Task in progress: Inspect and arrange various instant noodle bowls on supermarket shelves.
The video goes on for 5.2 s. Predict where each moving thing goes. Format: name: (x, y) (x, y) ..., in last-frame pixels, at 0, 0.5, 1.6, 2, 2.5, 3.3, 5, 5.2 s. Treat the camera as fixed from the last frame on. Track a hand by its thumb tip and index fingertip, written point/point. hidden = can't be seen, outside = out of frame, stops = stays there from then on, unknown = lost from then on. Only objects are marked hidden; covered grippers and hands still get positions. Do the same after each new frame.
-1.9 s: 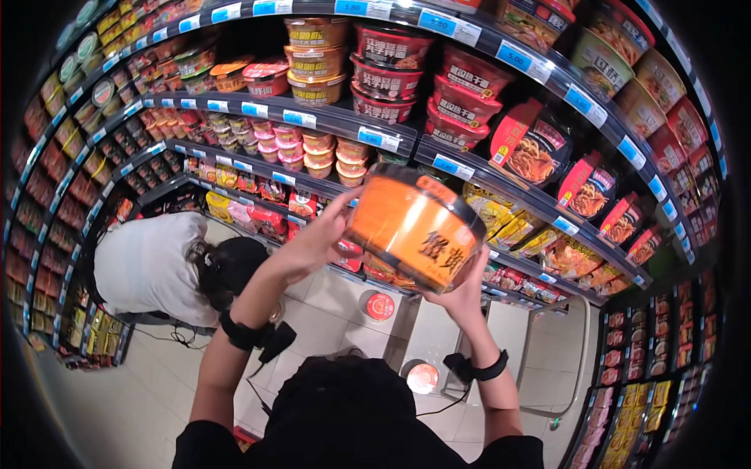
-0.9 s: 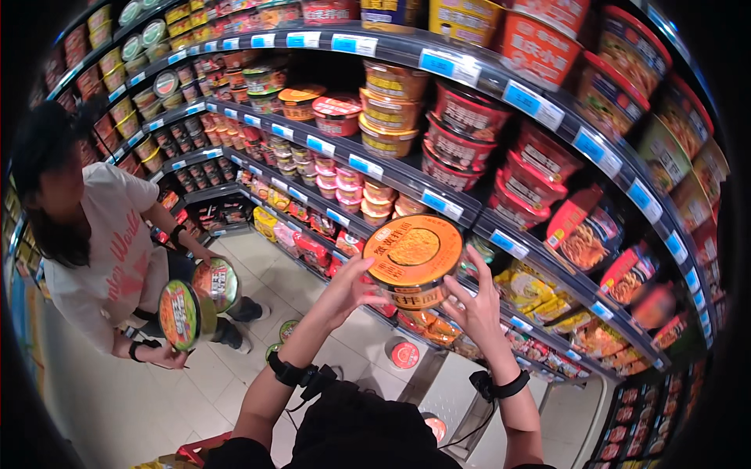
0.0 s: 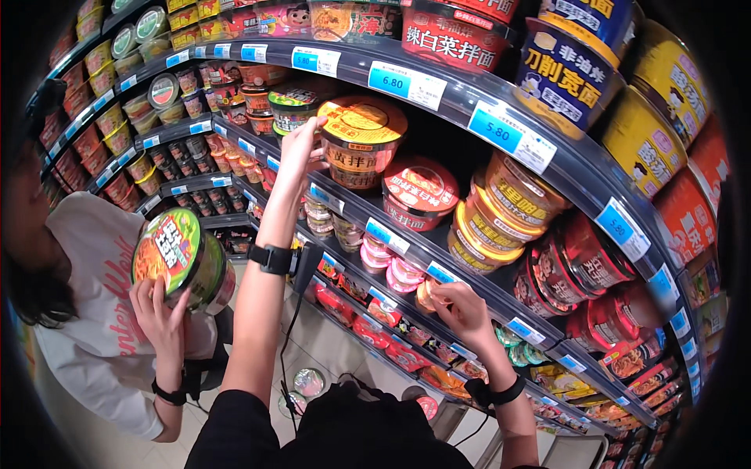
left hand: (323, 117)/(327, 124) (324, 107)/(318, 110) (345, 179)/(327, 170) (441, 422)/(446, 416) (435, 466)/(436, 458) (436, 458)/(439, 448) (405, 398)/(405, 400) (409, 400)/(405, 395)
right hand: (436, 307)/(438, 294) (432, 307)/(433, 296) (440, 354)/(443, 347) (450, 459)/(450, 457) outside outside (456, 462)/(456, 456) (454, 462)/(454, 456)

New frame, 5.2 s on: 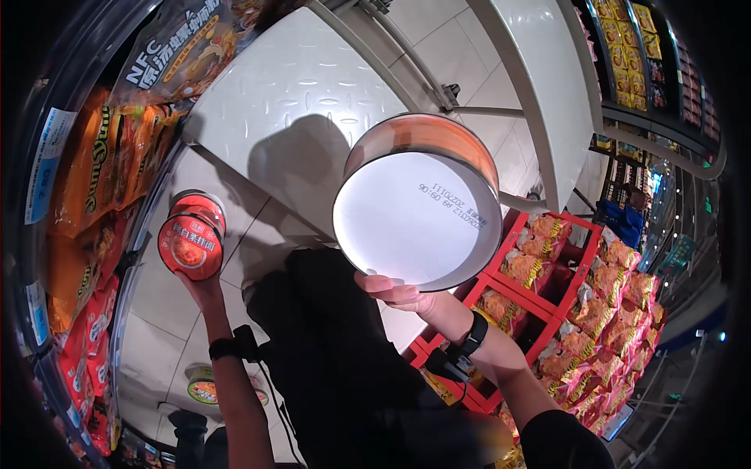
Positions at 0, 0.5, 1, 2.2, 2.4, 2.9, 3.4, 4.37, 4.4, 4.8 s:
orange noodle bowl with black rim: (418, 205) (403, 199) (398, 197) (624, 334) (657, 327) hidden hidden hidden hidden hidden
red spicy cabbage noodle bowl: (190, 245) (192, 257) (208, 259) hidden hidden hidden hidden hidden hidden hidden
left hand: (183, 262)/(180, 253) (166, 280)/(180, 257) (186, 277)/(194, 261) unknown
right hand: (384, 233)/(357, 256) (380, 226)/(349, 247) (377, 224)/(344, 243) (637, 395)/(601, 460) (687, 353)/(654, 413) unknown

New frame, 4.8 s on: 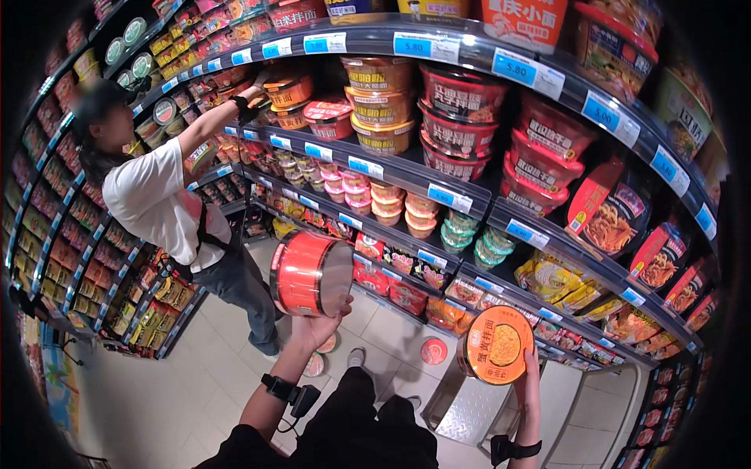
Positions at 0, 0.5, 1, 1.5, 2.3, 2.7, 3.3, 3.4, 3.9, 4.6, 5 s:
orange noodle bowl with black rim: (495, 345) (382, 218) (322, 109) (318, 98) (342, 150) (340, 147) (333, 144) (339, 148) (345, 165) (354, 195) (388, 230)
red spicy cabbage noodle bowl: (312, 274) (285, 251) (262, 260) (268, 254) (306, 248) (302, 250) (292, 258) (289, 268) (259, 336) (267, 249) (294, 134)
left hand: (310, 285)/(342, 282) (251, 254)/(277, 252) (231, 263)/(254, 260) (236, 258)/(258, 254) (271, 245)/(294, 248) (270, 250)/(291, 252) (262, 259)/(278, 260) (259, 268)/(271, 269) (240, 340)/(246, 346) (237, 251)/(246, 253) (260, 144)/(274, 145)
right hand: (529, 350)/(524, 338) (420, 207)/(417, 202) (347, 97)/(344, 110) (333, 85)/(345, 96) (365, 140)/(367, 149) (366, 137)/(362, 147) (356, 129)/(354, 140) (359, 133)/(356, 142) (360, 147)/(362, 156) (376, 181)/(377, 190) (414, 232)/(416, 236)

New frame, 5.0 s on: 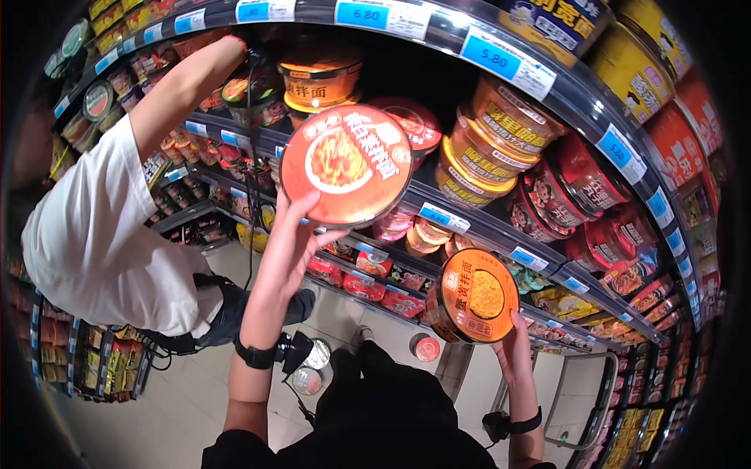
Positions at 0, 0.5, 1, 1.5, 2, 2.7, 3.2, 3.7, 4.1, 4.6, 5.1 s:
orange noodle bowl with black rim: (473, 297) (475, 291) (476, 288) (477, 286) (483, 289) (486, 302) (534, 427) (530, 423) (542, 399) (513, 387) (496, 357)
red spicy cabbage noodle bowl: (346, 165) (372, 93) (388, 105) (396, 105) stops
left hand: (308, 193)/(317, 184) (350, 89)/(342, 95) (371, 100)/(351, 112) (387, 121)/(370, 89) (375, 113)/(375, 83) (389, 121)/(394, 98) (426, 325)/(436, 322) (429, 371)/(433, 365) (427, 396)/(427, 392) (379, 426)/(378, 427) (387, 404)/(385, 401)

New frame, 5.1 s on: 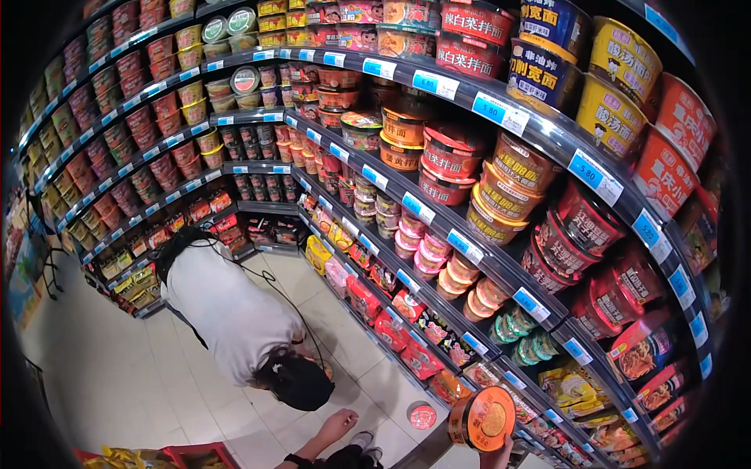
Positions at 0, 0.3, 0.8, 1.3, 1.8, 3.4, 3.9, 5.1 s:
orange noodle bowl with black rim: (482, 419) (492, 414) (506, 406) (502, 378) (501, 378) (494, 340) (478, 341) outside
left hand: (358, 422)/(357, 419) (377, 413)/(378, 406) (395, 144)/(374, 140) (381, 111)/(353, 124) (387, 120)/(380, 129) (368, 134)/(354, 113) (397, 245)/(394, 224) (415, 415)/(406, 415)
right hand: (508, 438)/(501, 428) (516, 429)/(508, 420) (527, 429)/(521, 414) (521, 399)/(515, 386) (521, 397)/(513, 386) (512, 356)/(509, 352) (506, 357)/(494, 346) outside

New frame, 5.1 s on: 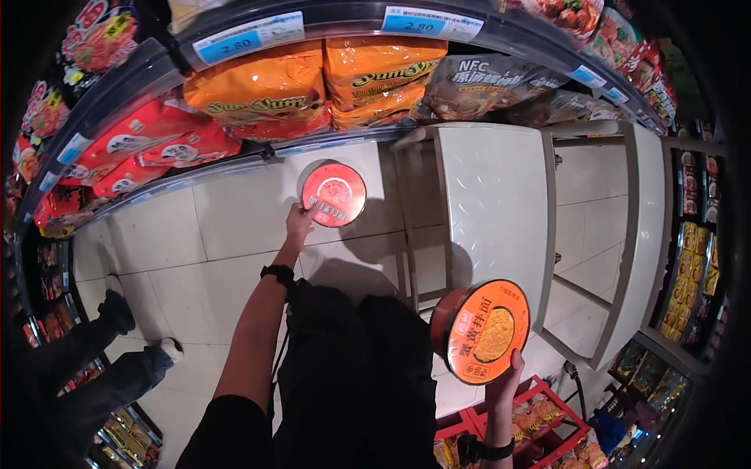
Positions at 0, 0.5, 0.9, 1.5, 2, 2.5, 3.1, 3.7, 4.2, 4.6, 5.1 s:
orange noodle bowl with black rim: (481, 332) (502, 324) (598, 395) hidden hidden hidden hidden hidden hidden hidden hidden
red spicy cabbage noodle bowl: (333, 195) (330, 207) (205, 398) hidden hidden hidden hidden hidden hidden hidden hidden
left hand: (317, 204)/(308, 216) (309, 216)/(301, 218) (141, 415)/(149, 360) unknown
right hand: (516, 353)/(502, 334) (544, 347)/(525, 327) (652, 418)/(625, 382) unknown

